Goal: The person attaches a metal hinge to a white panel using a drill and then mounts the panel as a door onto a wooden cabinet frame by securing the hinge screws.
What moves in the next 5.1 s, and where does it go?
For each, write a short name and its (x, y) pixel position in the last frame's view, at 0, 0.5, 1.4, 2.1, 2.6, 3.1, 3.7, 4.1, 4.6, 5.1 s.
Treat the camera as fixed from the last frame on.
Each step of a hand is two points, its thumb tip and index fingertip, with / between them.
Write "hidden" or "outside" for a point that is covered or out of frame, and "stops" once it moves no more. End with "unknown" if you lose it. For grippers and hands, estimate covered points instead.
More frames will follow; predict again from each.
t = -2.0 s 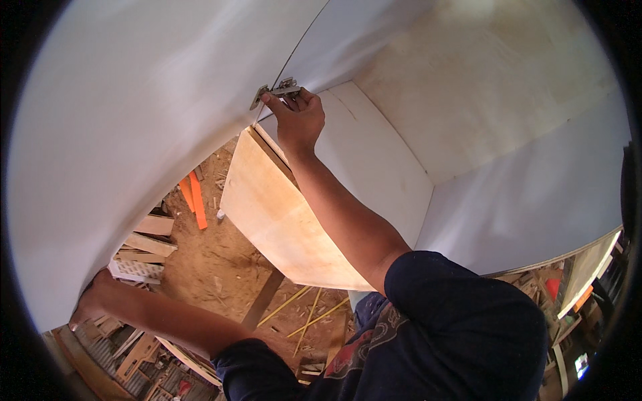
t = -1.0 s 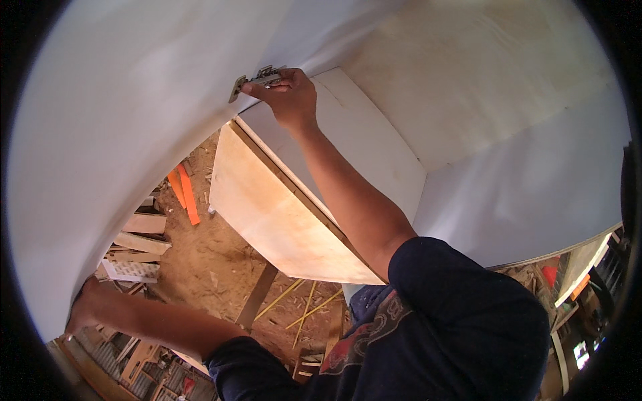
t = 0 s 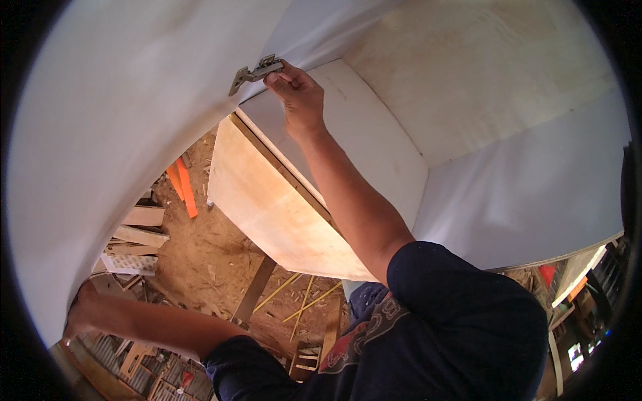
white cabinet door panel: (120, 105) (124, 106) (128, 104) (126, 112) (132, 111) (118, 106) (125, 96) (127, 90) stops
right hand: (270, 74)/(274, 62) (258, 76)/(274, 64) (256, 79)/(273, 66) (258, 77)/(286, 62) (259, 77)/(293, 61) (259, 74)/(296, 55) (252, 82)/(279, 63) (248, 87)/(273, 65) (253, 81)/(275, 62) (248, 86)/(269, 66)

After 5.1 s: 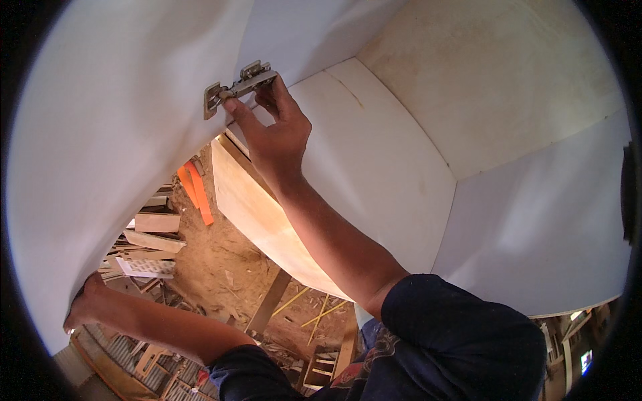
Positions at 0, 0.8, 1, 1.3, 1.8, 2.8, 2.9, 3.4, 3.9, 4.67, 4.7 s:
white cabinet door panel: (110, 110) (115, 115) (115, 116) (98, 122) hidden hidden (85, 71) (119, 109) (113, 106) (117, 96) (116, 97)
metal cabinet hinge: (240, 87) (242, 84) (244, 81) (245, 82) (259, 84) (250, 89) (269, 75) (244, 84) stops
left hand: (56, 330)/(47, 286) (64, 332)/(53, 287) (63, 331)/(49, 285) (67, 342)/(49, 291) (77, 303)/(77, 261) (75, 326)/(71, 277) (76, 315)/(72, 261) (117, 236)/(110, 183) (113, 260)/(94, 204) (87, 271)/(69, 212) (88, 271)/(68, 212)
right hand: (232, 102)/(259, 74) (234, 102)/(258, 75) (235, 96)/(260, 70) (233, 99)/(272, 65) (240, 101)/(291, 69) (230, 109)/(279, 68) (249, 99)/(299, 63) (238, 103)/(276, 69) (231, 102)/(270, 74) stops

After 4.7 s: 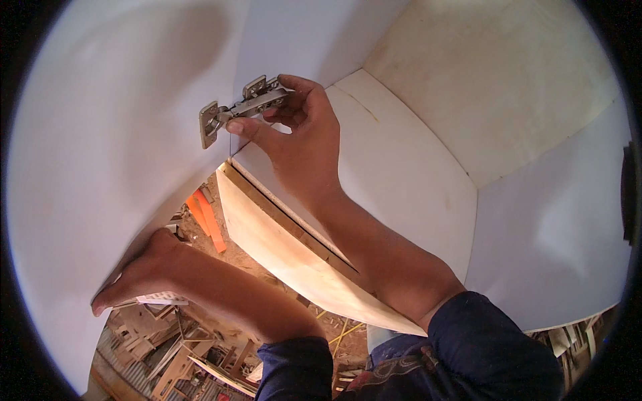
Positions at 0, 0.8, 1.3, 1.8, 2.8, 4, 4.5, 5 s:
white cabinet door panel: (105, 130) (120, 134) (120, 133) (121, 134) (119, 131) (118, 123) (121, 133) (124, 135)
left hand: (94, 327)/(68, 257) (82, 317)/(63, 249) (82, 316)/(65, 256) (92, 326)/(73, 266) (89, 325)/(69, 267) (93, 327)/(74, 270) (103, 334)/(76, 279) (107, 334)/(84, 277)
right hand: (232, 126)/(277, 90) (280, 73)/(281, 80) (280, 84)/(280, 90) (253, 118)/(285, 97) (254, 120)/(280, 90) (255, 120)/(281, 91) (301, 82)/(303, 76) (368, 69)/(355, 68)

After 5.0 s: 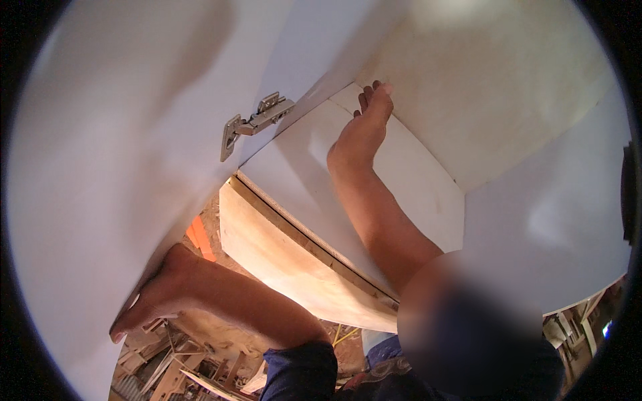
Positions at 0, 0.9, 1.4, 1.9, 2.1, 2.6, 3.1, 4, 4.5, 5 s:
white cabinet door panel: (125, 135) (69, 169) (52, 292) hidden hidden hidden hidden hidden hidden hidden
left hand: (111, 350)/(80, 287) (128, 319)/(109, 254) (89, 364)/(78, 343) unknown
right hand: (372, 80)/(357, 78) (304, 237)/(317, 190) (305, 217)/(315, 173) (390, 269)/(398, 226) (393, 266)/(414, 226) (401, 249)/(413, 206) unknown

